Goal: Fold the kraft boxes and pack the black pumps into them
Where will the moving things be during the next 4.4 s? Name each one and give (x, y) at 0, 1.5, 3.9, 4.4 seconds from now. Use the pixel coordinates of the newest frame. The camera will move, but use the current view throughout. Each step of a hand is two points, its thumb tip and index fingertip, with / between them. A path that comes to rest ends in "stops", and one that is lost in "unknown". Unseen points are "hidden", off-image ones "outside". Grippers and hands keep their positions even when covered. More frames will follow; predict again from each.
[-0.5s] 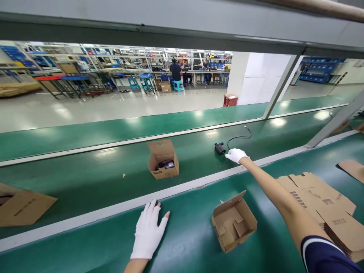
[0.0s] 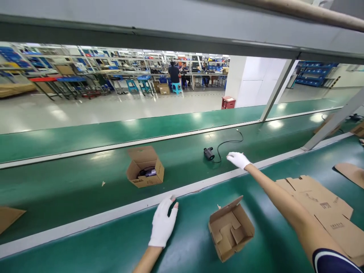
black pump with cable: (209, 154) (119, 229) (208, 219) (223, 239)
left hand: (176, 204)/(175, 200) (83, 260)/(120, 216) (184, 261)/(192, 219) (211, 240)/(210, 246)
right hand: (225, 158)/(228, 159) (123, 188)/(117, 189) (217, 237)/(203, 234) (228, 235)/(226, 236)

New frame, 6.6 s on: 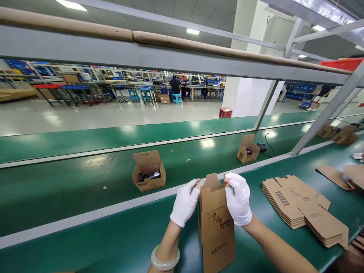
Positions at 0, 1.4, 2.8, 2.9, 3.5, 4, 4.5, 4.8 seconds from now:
kraft box: (216, 224) (222, 228) (227, 198) (238, 195) (263, 190) (266, 192) (269, 199) (262, 200)
black pump with cable: (262, 147) (262, 147) (262, 147) (262, 147) (220, 154) (209, 156) hidden hidden
left hand: (198, 183)/(199, 181) (218, 232)/(215, 211) (202, 181)/(206, 183) (209, 182)/(210, 184) (220, 156)/(217, 156) (200, 162)/(205, 158) (77, 257)/(127, 205) (115, 230)/(142, 193)
right hand: (230, 186)/(226, 182) (230, 203)/(218, 191) (244, 209)/(235, 211) (256, 197)/(247, 197) (271, 178)/(262, 174) (270, 174)/(263, 170) (272, 176)/(261, 172) (249, 184)/(242, 167)

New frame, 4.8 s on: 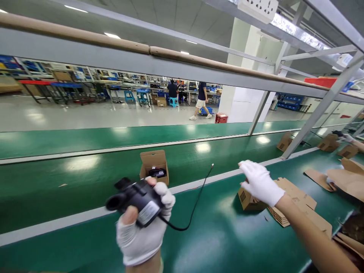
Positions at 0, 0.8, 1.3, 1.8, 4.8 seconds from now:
black pump with cable: (138, 202) (195, 195) (162, 177) (194, 189) (159, 173)
left hand: (131, 209)/(148, 184) (201, 210)/(200, 185) (161, 174)/(164, 172) (183, 204)/(191, 173) outside/(297, 250)
right hand: (242, 181)/(236, 166) (201, 174)/(198, 175) (201, 224)/(195, 223) (199, 174)/(196, 178) unknown

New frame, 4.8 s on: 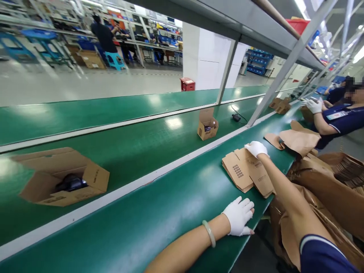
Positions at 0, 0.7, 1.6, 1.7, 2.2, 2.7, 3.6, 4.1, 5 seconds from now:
kraft box: hidden (183, 205) (132, 258) (141, 252) (157, 227) (158, 239) (136, 248) (104, 226) (64, 240)
black pump with cable: (236, 118) (236, 118) (236, 118) (236, 118) (236, 118) (236, 118) (236, 118) (236, 118) (169, 139)
left hand: (256, 238)/(255, 212) (163, 171)/(154, 163) (136, 214)/(129, 178) (148, 240)/(134, 179) (150, 247)/(147, 218) (149, 261)/(143, 225) (117, 257)/(119, 216) unknown

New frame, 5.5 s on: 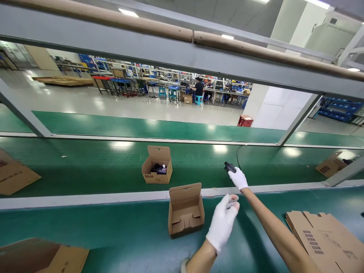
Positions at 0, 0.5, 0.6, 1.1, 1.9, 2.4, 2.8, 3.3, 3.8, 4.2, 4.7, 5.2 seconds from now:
black pump with cable: (230, 168) (220, 204) (228, 225) (223, 237) (218, 247) (199, 256) outside (199, 270) outside outside outside (183, 242)
left hand: (237, 202)/(237, 197) (247, 196)/(245, 194) (255, 204)/(257, 204) (214, 223)/(233, 224) (211, 236)/(225, 235) (197, 241)/(196, 223) (196, 258)/(198, 231) (202, 257)/(202, 230) outside/(209, 240) outside/(196, 236) outside/(214, 261) (187, 246)/(180, 219)
right hand: (231, 172)/(232, 171) (264, 228)/(256, 233) (276, 236)/(271, 248) outside (221, 187)/(218, 192) outside outside (233, 254)/(226, 265) outside (227, 253)/(219, 261) (215, 254)/(207, 258) (194, 218)/(187, 212)

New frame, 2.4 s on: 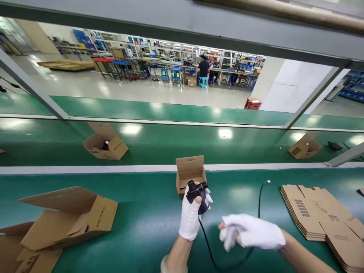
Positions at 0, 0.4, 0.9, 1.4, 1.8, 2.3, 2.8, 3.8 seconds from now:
kraft box: (191, 174) (191, 174) (191, 174) (191, 174) (191, 174) (191, 174) (189, 172) (176, 148)
black pump with cable: (198, 196) (198, 203) (197, 202) (213, 206) (198, 209) (213, 230) (192, 185) (177, 153)
left hand: (199, 195)/(199, 186) (198, 204)/(200, 191) (202, 204)/(203, 189) (213, 215)/(209, 196) (192, 215)/(198, 194) (210, 255)/(213, 210) (191, 199)/(185, 183) (176, 158)/(174, 158)
right hand: (231, 247)/(218, 232) (240, 250)/(232, 255) (228, 208)/(223, 216) (235, 246)/(229, 246) (223, 206)/(217, 212) (213, 205)/(207, 208) (197, 181)/(190, 176) (270, 169)/(269, 168)

